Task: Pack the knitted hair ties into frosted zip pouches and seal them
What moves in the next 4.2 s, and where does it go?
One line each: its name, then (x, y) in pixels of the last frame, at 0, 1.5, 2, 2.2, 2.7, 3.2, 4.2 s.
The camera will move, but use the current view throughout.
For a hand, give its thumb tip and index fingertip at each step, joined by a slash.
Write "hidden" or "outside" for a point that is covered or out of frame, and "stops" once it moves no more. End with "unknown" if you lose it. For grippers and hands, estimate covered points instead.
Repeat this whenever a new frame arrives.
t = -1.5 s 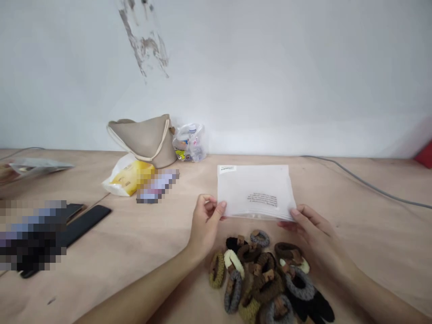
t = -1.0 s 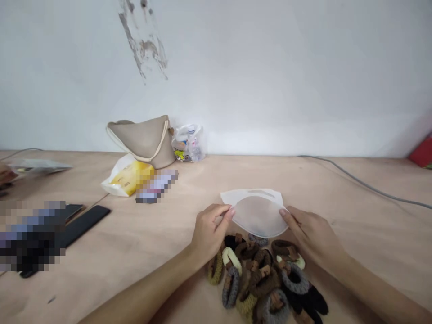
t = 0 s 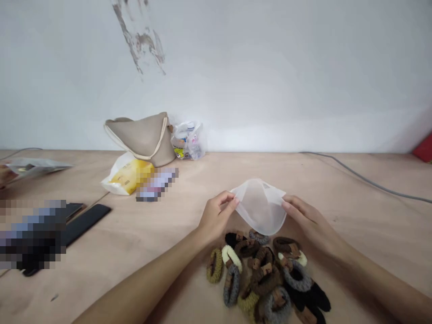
frosted zip pouch: (259, 206) (267, 197) (271, 200) (271, 204) (272, 206) stops
gray knitted hair tie: (260, 237) (260, 231) (255, 204) stops
gray knitted hair tie: (232, 284) (232, 284) (232, 284) (230, 275) hidden hidden (270, 202)
left hand: (240, 200)/(241, 206) (238, 192)/(240, 195) (240, 197)/(242, 200) (239, 201)/(242, 203) (239, 203)/(242, 205) stops
right hand: (284, 206)/(277, 208) (278, 245)/(258, 243) (244, 287)/(233, 292) (225, 301)/(216, 305) (234, 284)/(224, 283) (231, 279)/(226, 281) (298, 310)/(286, 304)

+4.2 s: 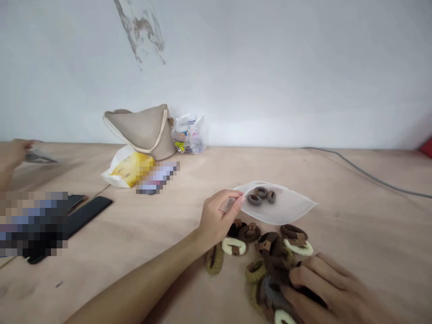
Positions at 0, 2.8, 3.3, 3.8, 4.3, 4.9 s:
black knitted hair tie: hidden hidden (263, 241) (265, 244) (274, 195) (274, 195)
black knitted hair tie: (236, 229) (236, 229) (236, 229) (236, 229) (231, 231) (255, 234)
left hand: (241, 199)/(243, 201) (239, 197)/(242, 198) (239, 196)/(242, 198) (239, 196)/(242, 197) (239, 191)/(242, 191) (237, 188)/(240, 191)

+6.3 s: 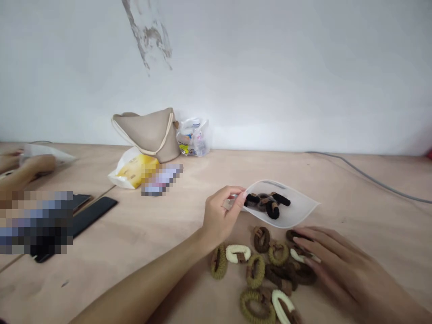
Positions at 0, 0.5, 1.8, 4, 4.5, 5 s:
brown knitted hair tie: (296, 237) (294, 217) (265, 200) hidden hidden hidden
right hand: (317, 265)/(299, 246) (327, 258)/(309, 258) (303, 296)/(293, 301) (328, 276)/(306, 260) unknown

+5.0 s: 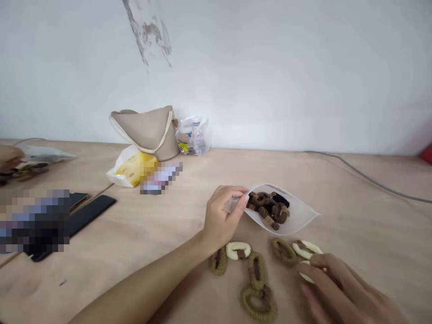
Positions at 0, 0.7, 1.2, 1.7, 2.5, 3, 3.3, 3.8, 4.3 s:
olive knitted hair tie: (259, 303) (259, 303) (267, 244) (273, 201) hidden hidden hidden hidden hidden
olive knitted hair tie: (257, 270) (257, 270) (257, 270) (263, 242) (272, 208) stops
olive knitted hair tie: (218, 260) (218, 260) (218, 260) (218, 260) (217, 259) (250, 263) (262, 202) stops
cream knitted hair tie: hidden hidden (313, 272) (313, 272) (313, 272) (313, 272) (312, 272) (310, 273) (288, 263)

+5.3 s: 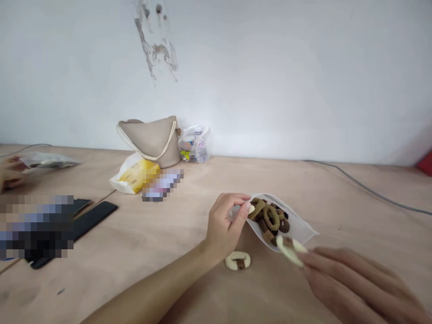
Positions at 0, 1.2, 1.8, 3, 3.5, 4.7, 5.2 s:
frosted zip pouch: (279, 222) (275, 213) (280, 218) (271, 251) (262, 251) (272, 260) (263, 250)
cream knitted hair tie: (291, 249) (266, 215) hidden hidden hidden hidden hidden
left hand: (247, 206)/(251, 210) (244, 189)/(245, 197) (235, 197)/(230, 204) (222, 226)/(228, 216) (267, 250)/(256, 218) (260, 297)/(262, 284) (319, 288)/(319, 296)
right hand: (323, 282)/(297, 264) (316, 232)/(308, 227) (324, 204)/(321, 210) (310, 254)/(298, 228) (263, 263)/(255, 222) (324, 269)/(314, 243) (319, 266)/(307, 248)

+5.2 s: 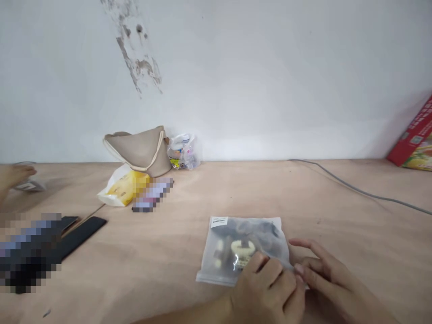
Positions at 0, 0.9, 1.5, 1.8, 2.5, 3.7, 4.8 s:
frosted zip pouch: (246, 250) (255, 243) (264, 249) (261, 240) (250, 185) (247, 207) (248, 213)
left hand: (295, 280)/(296, 288) (221, 245)/(219, 256) (215, 249)/(222, 255) (219, 244)/(221, 252) (220, 196)/(219, 201) (223, 213)/(220, 222) (228, 213)/(232, 216)
right hand: (297, 260)/(289, 244) (285, 231)/(295, 247) (300, 267)/(295, 271) (294, 253)/(288, 258) (280, 199)/(279, 207) (277, 216)/(275, 211) (276, 221)/(273, 210)

